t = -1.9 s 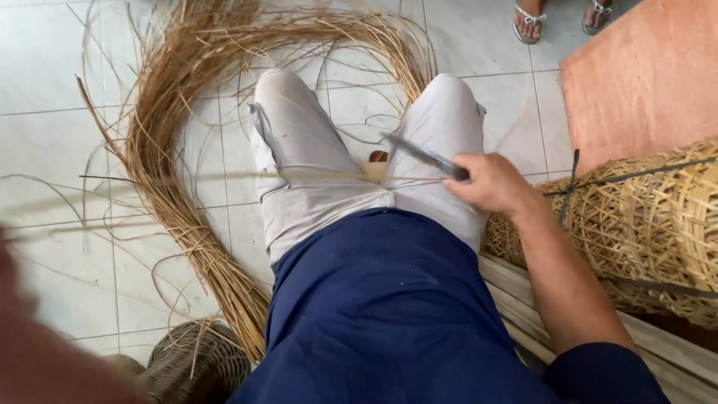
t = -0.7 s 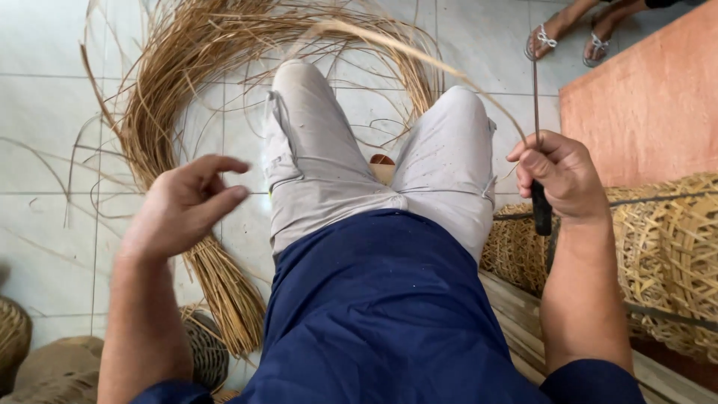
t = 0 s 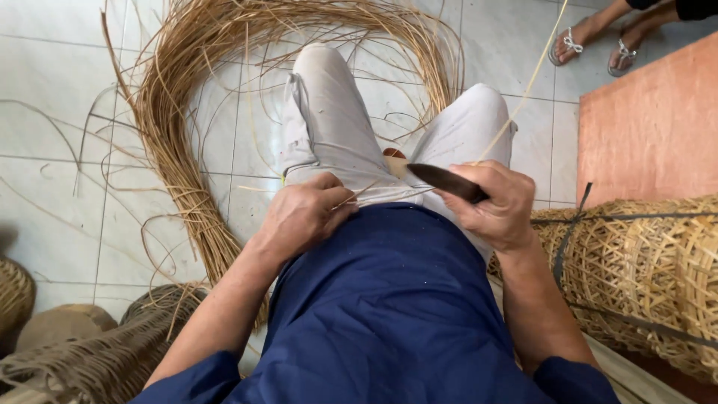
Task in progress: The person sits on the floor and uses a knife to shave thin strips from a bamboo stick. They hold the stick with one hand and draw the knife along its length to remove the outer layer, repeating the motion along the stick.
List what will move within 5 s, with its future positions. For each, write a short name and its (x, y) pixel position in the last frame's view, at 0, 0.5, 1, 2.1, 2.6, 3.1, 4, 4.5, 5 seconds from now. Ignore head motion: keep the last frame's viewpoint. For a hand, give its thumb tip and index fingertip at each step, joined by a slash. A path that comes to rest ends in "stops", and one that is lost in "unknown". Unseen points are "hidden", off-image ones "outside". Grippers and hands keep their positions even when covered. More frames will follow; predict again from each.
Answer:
long knife with black handle: (454, 185) (520, 155) (442, 182) (366, 94) (396, 115) (419, 116) (404, 125) (429, 184) (569, 134)
long thin bamboo strip: (415, 193) (355, 171) (194, 73) (351, 141) hidden hidden hidden (374, 175) (477, 167)
left hand: (353, 207)/(352, 202) (220, 162)/(225, 157) (118, 58)/(85, 62) (369, 195)/(371, 188) (169, 171)/(182, 168) outside (116, 288)/(148, 280) (344, 188)/(347, 131) (435, 180)/(439, 176)
right hand: (436, 180)/(448, 167) (506, 176)/(529, 177) (451, 208)/(449, 204) (342, 93)/(339, 100) (377, 125)/(355, 116) (408, 138)/(389, 137) (397, 150)/(378, 148) (414, 188)/(406, 154) (514, 149)/(513, 150)

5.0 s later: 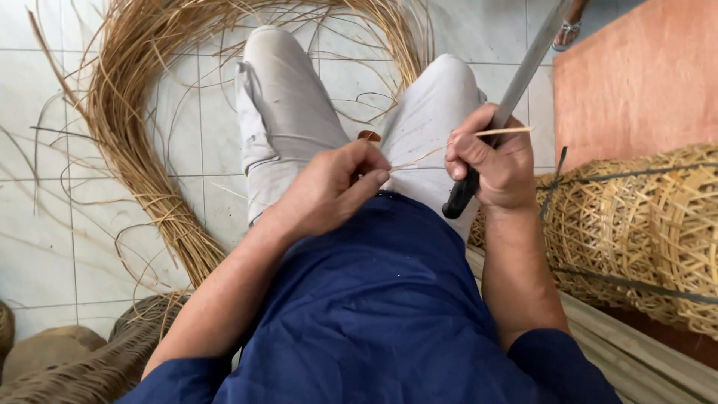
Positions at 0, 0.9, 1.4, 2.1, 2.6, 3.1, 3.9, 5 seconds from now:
long knife with black handle: (504, 112) (383, 166) (357, 167) (340, 155) (352, 166) (343, 179) (412, 148) (683, 151)
long thin bamboo strip: (421, 157) (405, 168) (393, 207) (376, 183) (370, 193) hidden hidden (443, 152)
left hand: (380, 177)/(385, 171) (371, 186)/(376, 180) (386, 195)/(371, 204) (391, 202)/(376, 211) (378, 207)/(359, 205) (382, 181)/(359, 205) (384, 184)/(381, 188) (387, 167)/(386, 176)
right hand: (455, 134)/(454, 135) (400, 198)/(390, 151) (392, 191)/(380, 162) (381, 181)/(366, 143) (386, 186)/(374, 155) (372, 194)/(359, 156) (398, 188)/(405, 174) (634, 163)/(644, 152)

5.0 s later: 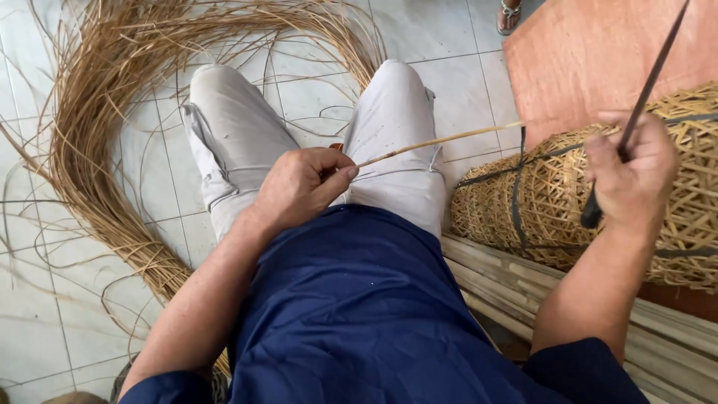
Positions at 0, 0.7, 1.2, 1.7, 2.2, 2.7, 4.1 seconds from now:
long knife with black handle: (635, 118) (423, 159) (419, 193) (414, 164) (387, 191) (375, 199) (476, 150)
long thin bamboo strip: (404, 149) (341, 167) (362, 177) (359, 196) (363, 192) hidden (232, 244)
left hand: (351, 171)/(352, 180) (242, 222)/(247, 217) (333, 195)/(338, 185) (342, 208)/(345, 190) (357, 189)/(359, 186) (253, 139)/(261, 138) (335, 213)/(331, 199)
right hand: (591, 136)/(600, 124) (427, 177)/(409, 133) (386, 214)/(378, 162) (385, 189)/(384, 190) (364, 194)/(371, 197) (367, 209)/(378, 211) (402, 186)/(403, 179)

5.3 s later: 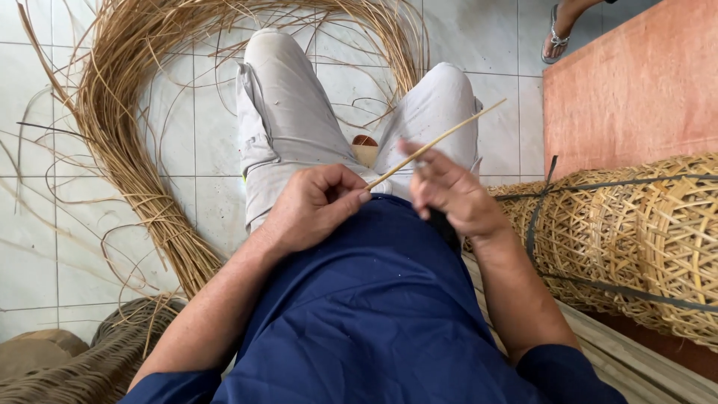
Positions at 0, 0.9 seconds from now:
long knife with black handle: (432, 202) (486, 125)
long thin bamboo strip: (404, 163) (435, 140)
right hand: (421, 192)/(404, 145) (483, 145)/(466, 104)

